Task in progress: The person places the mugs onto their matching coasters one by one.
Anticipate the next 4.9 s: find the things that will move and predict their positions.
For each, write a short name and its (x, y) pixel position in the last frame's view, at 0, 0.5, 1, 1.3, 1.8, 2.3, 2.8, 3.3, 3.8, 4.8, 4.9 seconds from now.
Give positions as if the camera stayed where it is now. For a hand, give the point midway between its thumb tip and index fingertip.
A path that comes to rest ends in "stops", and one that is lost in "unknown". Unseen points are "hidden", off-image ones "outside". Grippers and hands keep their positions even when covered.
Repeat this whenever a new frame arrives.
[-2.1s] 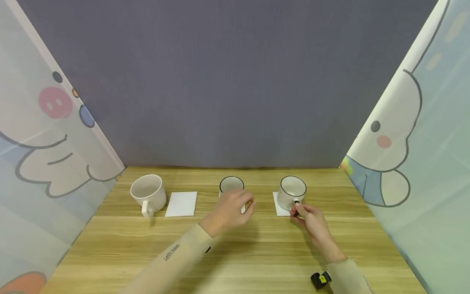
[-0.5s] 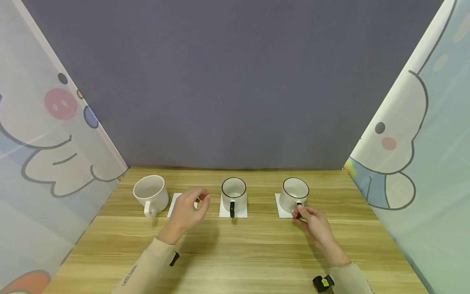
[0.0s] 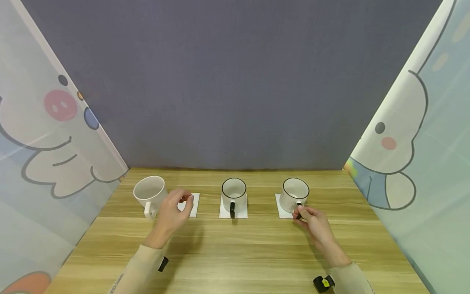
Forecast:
left hand: (188, 201) (169, 199) (155, 202) (148, 204) (141, 208) (141, 210) stops
right hand: (299, 213) (299, 213) (299, 212) (299, 213) (300, 213) (299, 213) (300, 213) (300, 213) (302, 213) (298, 202) (295, 202)

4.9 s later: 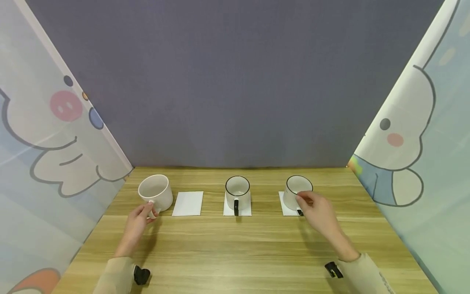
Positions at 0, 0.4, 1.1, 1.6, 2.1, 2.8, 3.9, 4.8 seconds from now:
right hand: (299, 199) (287, 196) (272, 188) (261, 186) (252, 183) (238, 181) (209, 178) (196, 177)

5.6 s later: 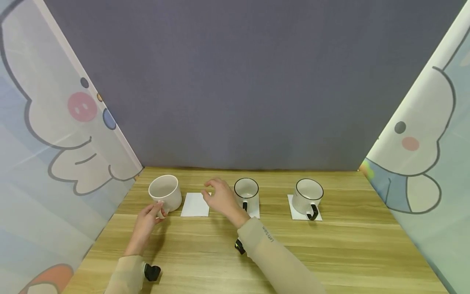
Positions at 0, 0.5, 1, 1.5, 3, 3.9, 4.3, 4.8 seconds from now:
right hand: (200, 191) (200, 199) (202, 207) (204, 211) stops

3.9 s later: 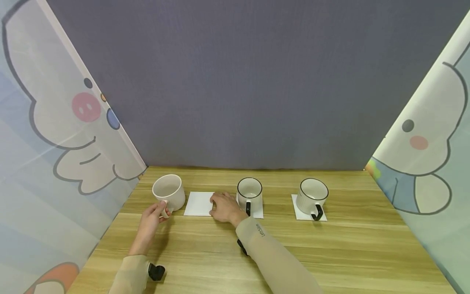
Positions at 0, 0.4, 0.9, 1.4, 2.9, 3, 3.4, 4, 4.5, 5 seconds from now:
plain white mug: (169, 193) (169, 193) (168, 194) (168, 192) (184, 189) (186, 190) (191, 191) (195, 191) stops
left hand: (161, 208) (161, 208) (159, 209) (159, 208) (175, 209) (177, 209) (182, 210) (187, 210) stops

